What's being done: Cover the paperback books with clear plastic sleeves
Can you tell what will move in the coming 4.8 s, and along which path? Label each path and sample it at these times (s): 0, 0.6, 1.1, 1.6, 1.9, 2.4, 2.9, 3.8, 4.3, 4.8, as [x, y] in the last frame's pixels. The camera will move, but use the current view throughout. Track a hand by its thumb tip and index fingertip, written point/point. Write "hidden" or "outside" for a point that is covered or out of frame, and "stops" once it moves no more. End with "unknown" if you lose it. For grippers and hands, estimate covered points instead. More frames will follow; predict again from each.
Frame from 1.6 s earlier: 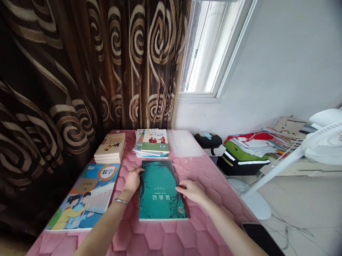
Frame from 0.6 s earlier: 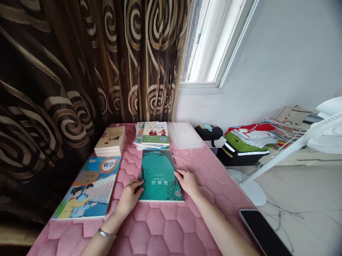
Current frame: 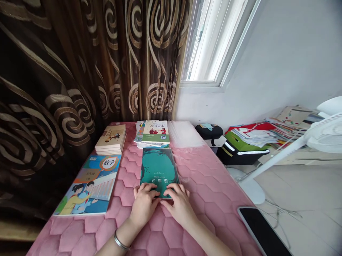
teal paperback book: [159, 171] [159, 171] [159, 171] [160, 171] [160, 171] [159, 171] [159, 172] [161, 165] [161, 162] [162, 162]
left hand: [158, 198]/[162, 196] [140, 197]/[141, 196] [141, 196]/[144, 193] [153, 197]/[156, 197] [141, 197]/[146, 197] [153, 198]/[158, 191] [159, 202]/[162, 194] [138, 169]/[141, 163] [151, 174]/[155, 170] [156, 178]/[159, 174]
right hand: [163, 200]/[164, 198] [184, 197]/[180, 195] [180, 198]/[178, 195] [168, 197]/[167, 195] [183, 197]/[179, 194] [173, 184]/[171, 179] [165, 158]/[163, 155] [182, 167]/[185, 173] [182, 164]/[184, 165] [165, 176]/[165, 177]

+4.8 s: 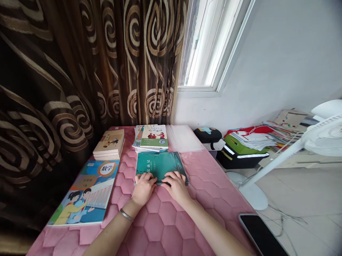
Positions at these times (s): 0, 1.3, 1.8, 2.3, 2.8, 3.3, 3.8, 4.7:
teal paperback book: [160, 167] [160, 167] [160, 168] [160, 167] [160, 168] [162, 189] [160, 180] [160, 179]
left hand: [154, 184]/[157, 180] [156, 183]/[158, 182] [137, 183]/[142, 180] [137, 183]/[143, 180] [136, 183]/[143, 181] [134, 169]/[142, 169] [137, 169]/[143, 163] [149, 208]/[151, 197]
right hand: [163, 182]/[163, 182] [162, 183]/[162, 183] [186, 181]/[185, 181] [182, 177]/[182, 180] [169, 156]/[169, 154] [178, 191]/[181, 190] [174, 184]/[174, 179] [183, 206]/[178, 193]

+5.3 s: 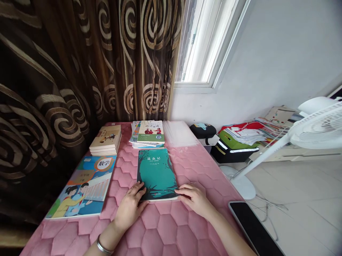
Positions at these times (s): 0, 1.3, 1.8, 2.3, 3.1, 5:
teal paperback book: [156, 173] [158, 173] [156, 165] [155, 162] [156, 152] [134, 182]
left hand: [146, 199]/[147, 189] [152, 165]/[147, 163] [142, 156]/[140, 156] [143, 155]/[143, 156] [143, 156]/[143, 148] [116, 170]/[118, 172]
right hand: [179, 195]/[173, 192] [170, 170]/[172, 170] [170, 159]/[166, 164] unknown

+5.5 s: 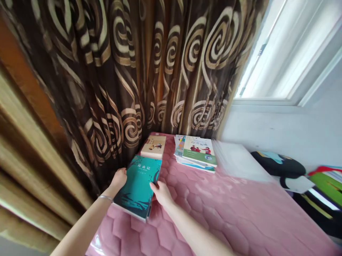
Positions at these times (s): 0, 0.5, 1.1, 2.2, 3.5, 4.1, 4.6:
teal paperback book: [139, 184] [138, 183] [140, 182] [142, 183] [170, 168] stops
clear plastic book sleeve: hidden hidden hidden hidden [241, 154] [238, 154] [254, 164]
left hand: [129, 171]/[127, 170] [127, 173]/[127, 173] [127, 174]/[127, 173] [126, 173]/[127, 172] [185, 193]/[185, 186] [187, 192]/[186, 185] [186, 189]/[186, 186]
right hand: [151, 183]/[152, 188] [150, 184]/[153, 186] [152, 182]/[154, 186] [154, 184]/[153, 185] [241, 170]/[237, 166] [241, 163]/[236, 159] [266, 189]/[256, 177]

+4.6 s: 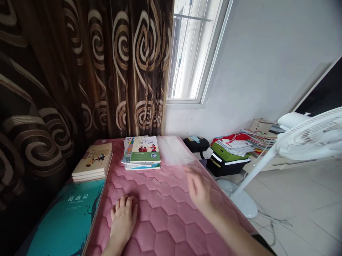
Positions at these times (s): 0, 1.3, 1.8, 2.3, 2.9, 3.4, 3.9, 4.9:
clear plastic book sleeve: [179, 160] [144, 227] [146, 223] [156, 219] [157, 219] [158, 219] [151, 221] [151, 221]
left hand: [133, 205]/[134, 200] [132, 203]/[131, 203] [125, 205]/[121, 202] [112, 211]/[108, 200] [121, 218]/[124, 202] [145, 227]/[143, 205] [145, 224]/[143, 204] unknown
right hand: [189, 179]/[182, 171] [151, 226]/[145, 222] [175, 198]/[174, 193] [191, 194]/[193, 202] [191, 193]/[194, 197] [171, 203]/[170, 189] [161, 163]/[161, 165] [156, 161]/[156, 162]

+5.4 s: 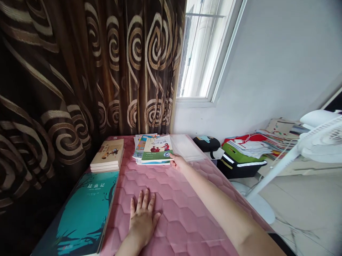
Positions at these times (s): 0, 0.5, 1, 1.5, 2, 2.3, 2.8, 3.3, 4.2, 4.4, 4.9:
white and green paperback book: [157, 148] [171, 170] [192, 202] [190, 199] [192, 199] [192, 199] [192, 200] [191, 200] [190, 200] [191, 200] [193, 206]
left hand: [156, 212]/[154, 194] [157, 212]/[154, 194] [157, 213]/[154, 195] [183, 249]/[174, 205] [179, 247]/[174, 207] [177, 246]/[174, 207] [181, 252]/[173, 207] [178, 249]/[172, 207] [179, 249]/[172, 206] [178, 249]/[172, 207] [182, 244]/[172, 208]

